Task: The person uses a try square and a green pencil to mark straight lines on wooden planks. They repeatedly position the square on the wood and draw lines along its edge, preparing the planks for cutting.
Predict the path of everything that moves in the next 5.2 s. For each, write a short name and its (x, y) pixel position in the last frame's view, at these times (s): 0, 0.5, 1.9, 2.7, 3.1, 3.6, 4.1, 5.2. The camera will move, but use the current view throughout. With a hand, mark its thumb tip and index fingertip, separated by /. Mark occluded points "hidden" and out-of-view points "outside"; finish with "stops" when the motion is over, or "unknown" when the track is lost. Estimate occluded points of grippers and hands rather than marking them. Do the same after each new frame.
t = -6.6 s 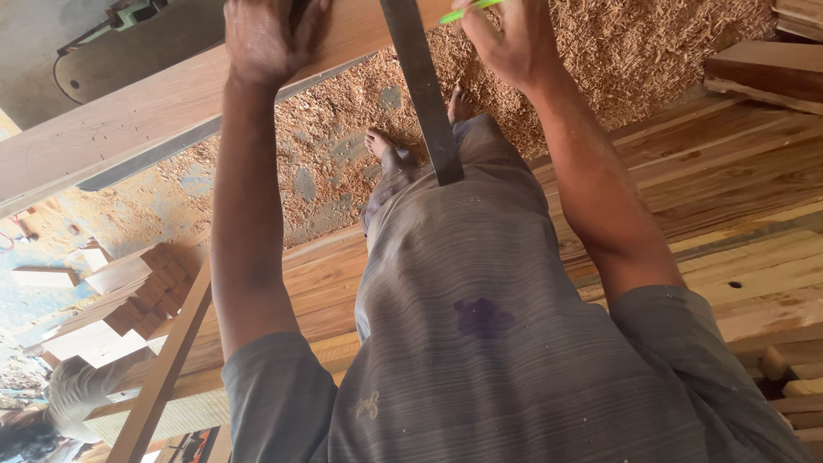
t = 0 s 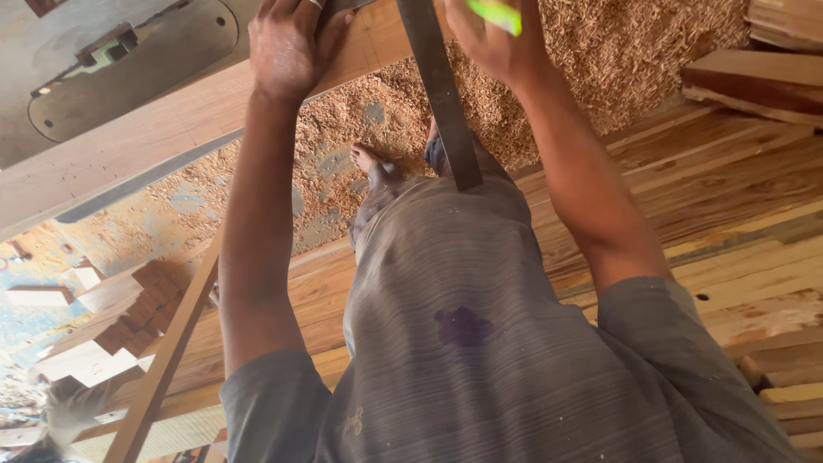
metal try square: (422, 39) (416, 15) outside outside outside outside outside outside
green pen: (494, 13) (549, 32) outside outside outside outside outside outside
long wooden plank: (141, 139) (141, 139) (94, 126) (125, 99) (137, 86) (136, 70) (135, 60) outside
left hand: (342, 17)/(326, 3) (373, 10)/outside outside outside outside outside outside outside
right hand: outside/(457, 3) (527, 11)/(516, 2) outside outside outside outside outside outside

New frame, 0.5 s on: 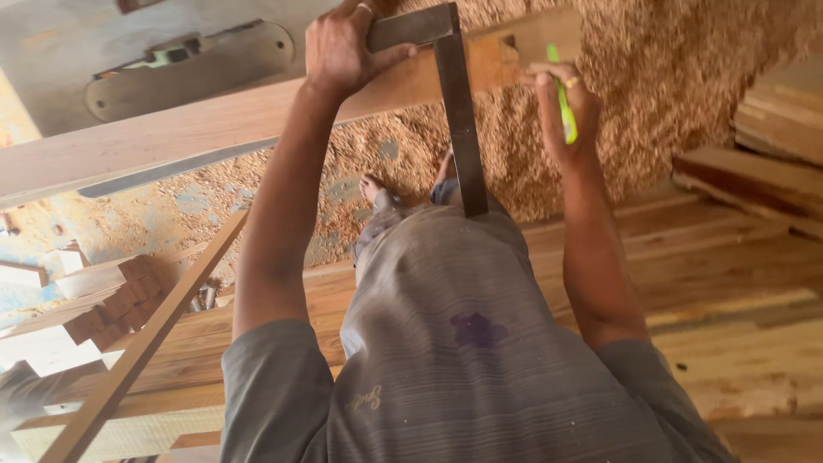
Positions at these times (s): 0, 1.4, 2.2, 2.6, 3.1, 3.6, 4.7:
metal try square: (450, 64) outside outside outside outside outside outside
green pen: (562, 95) outside outside outside outside outside outside
long wooden plank: (161, 139) (148, 108) (183, 93) (196, 85) (199, 71) (201, 62) (214, 11)
left hand: (415, 54)/(371, 25) outside (372, 26)/(357, 2) (363, 25)/outside (362, 14)/outside (364, 9)/outside (414, 9)/outside
right hand: (546, 75)/(537, 67) (543, 54)/outside outside outside outside outside/(453, 1) outside

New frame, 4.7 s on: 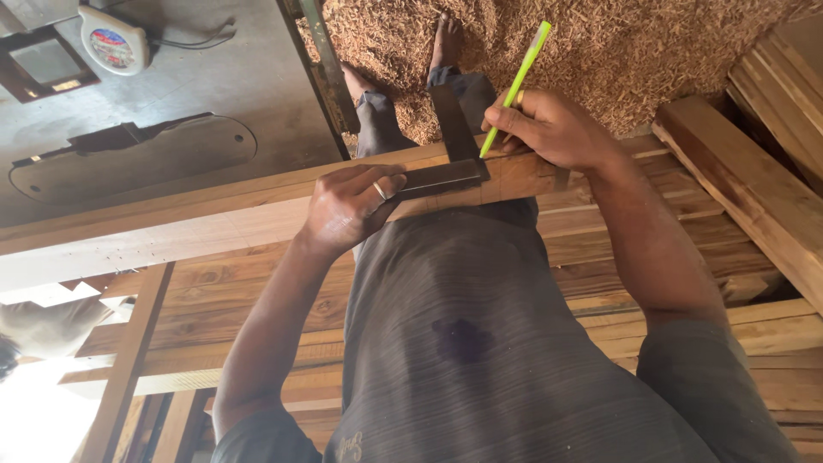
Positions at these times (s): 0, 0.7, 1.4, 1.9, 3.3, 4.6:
metal try square: (460, 154) (461, 151) (461, 152) (462, 154) (123, 390) outside
green pen: (516, 89) (515, 88) (511, 88) (531, 117) (92, 319) (136, 323)
long wooden plank: (180, 226) (232, 210) (234, 207) (227, 221) outside outside
left hand: (397, 193)/(396, 184) (396, 196)/(392, 184) (398, 195)/(390, 186) (396, 194)/(391, 185) (179, 379)/(171, 363) (22, 392)/(19, 375)
right hand: (493, 115)/(486, 127) (494, 113)/(489, 124) (488, 112)/(486, 124) (505, 149)/(499, 153) (70, 324)/(73, 306) (126, 324)/(136, 318)

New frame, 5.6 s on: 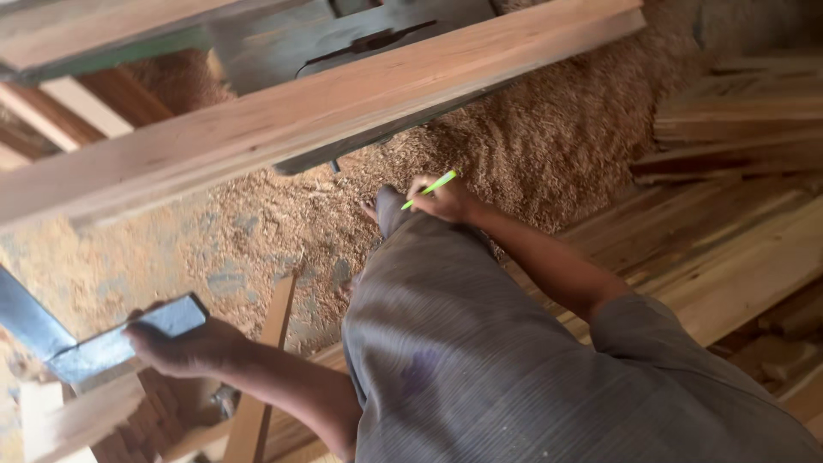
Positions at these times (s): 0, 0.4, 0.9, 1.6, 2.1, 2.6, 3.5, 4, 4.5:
metal try square: (54, 345) (55, 298) (45, 362) (127, 195) (121, 160) (112, 157) (105, 153) (129, 167) (131, 170)
green pen: (431, 188) (424, 187) (241, 115) (228, 116) (124, 108) (113, 119) (80, 132) (59, 138) (68, 140)
left hand: (133, 335)/(138, 312) (132, 337)/(135, 321) (126, 378)/(143, 350) (206, 216)/(214, 210) (194, 179)/(207, 174) (163, 178)/(186, 177) stops
right hand: (413, 198)/(414, 201) (403, 199)/(401, 201) (241, 159)/(226, 124) (229, 154)/(211, 120) (122, 126)/(116, 125) (108, 137)/(119, 136) (78, 161)/(99, 158) (58, 170)/(83, 163) (68, 168)/(96, 162)

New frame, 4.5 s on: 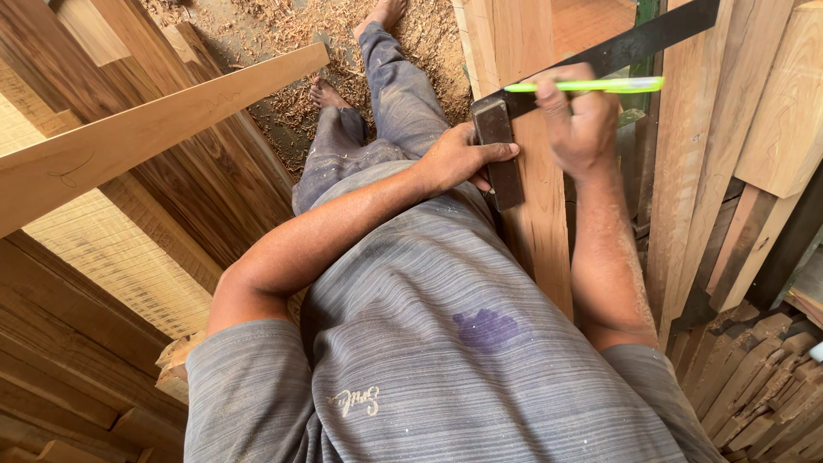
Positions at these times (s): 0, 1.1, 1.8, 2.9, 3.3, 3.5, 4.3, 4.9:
metal try square: (525, 99) (545, 76) (527, 87) (528, 79) (539, 78) (545, 66) (536, 24) (533, 24)
green pen: (584, 86) (609, 97) (588, 70) (545, 106) (623, 69) (617, 84) stops
left hand: (515, 149)/(506, 155) (513, 139)/(502, 144) (513, 139)/(501, 148) (513, 139)/(500, 146) (512, 140)/(500, 146) (512, 133)/(500, 139) (507, 92)/(496, 96) (506, 91)/(494, 98)
right hand: (551, 83)/(547, 88) (598, 86)/(578, 86) (553, 63)/(544, 72) (521, 80)/(531, 76) (598, 59)/(581, 65) (604, 74)/(584, 82) (603, 68)/(581, 74) (603, 68)/(582, 74)

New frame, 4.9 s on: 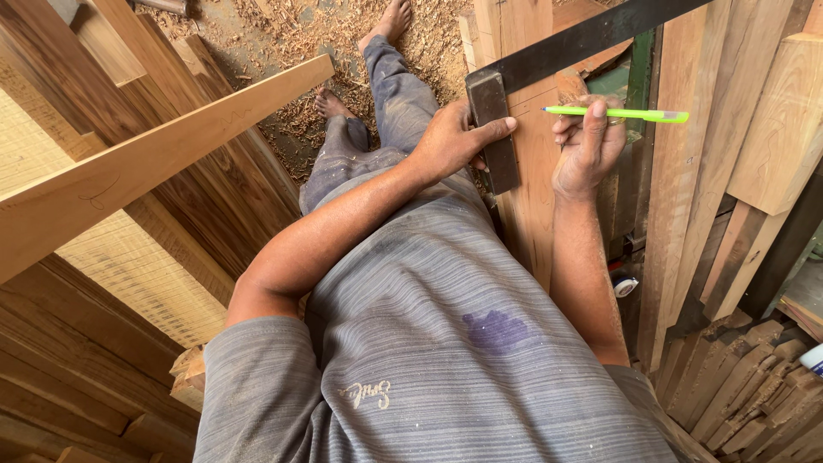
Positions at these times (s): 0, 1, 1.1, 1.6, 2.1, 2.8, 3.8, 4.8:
metal try square: (540, 60) (539, 60) (539, 60) (528, 67) (526, 69) (535, 61) (542, 57) (539, 36)
green pen: (616, 113) (616, 112) (616, 113) (603, 56) (598, 39) (629, 16) (633, 65) (621, 70)
left hand: (514, 122)/(501, 125) (514, 119)/(501, 124) (514, 120)/(501, 123) (514, 119)/(502, 123) (514, 119)/(502, 121) (514, 119)/(502, 122) (514, 120)/(501, 123) (511, 100)/(497, 107)
right hand: (604, 103)/(585, 106) (604, 103)/(585, 106) (604, 102)/(584, 106) (567, 47)/(555, 47) (551, 34)/(543, 43) (582, 16)/(577, 27) (617, 54)/(597, 53) (614, 61)/(594, 57)

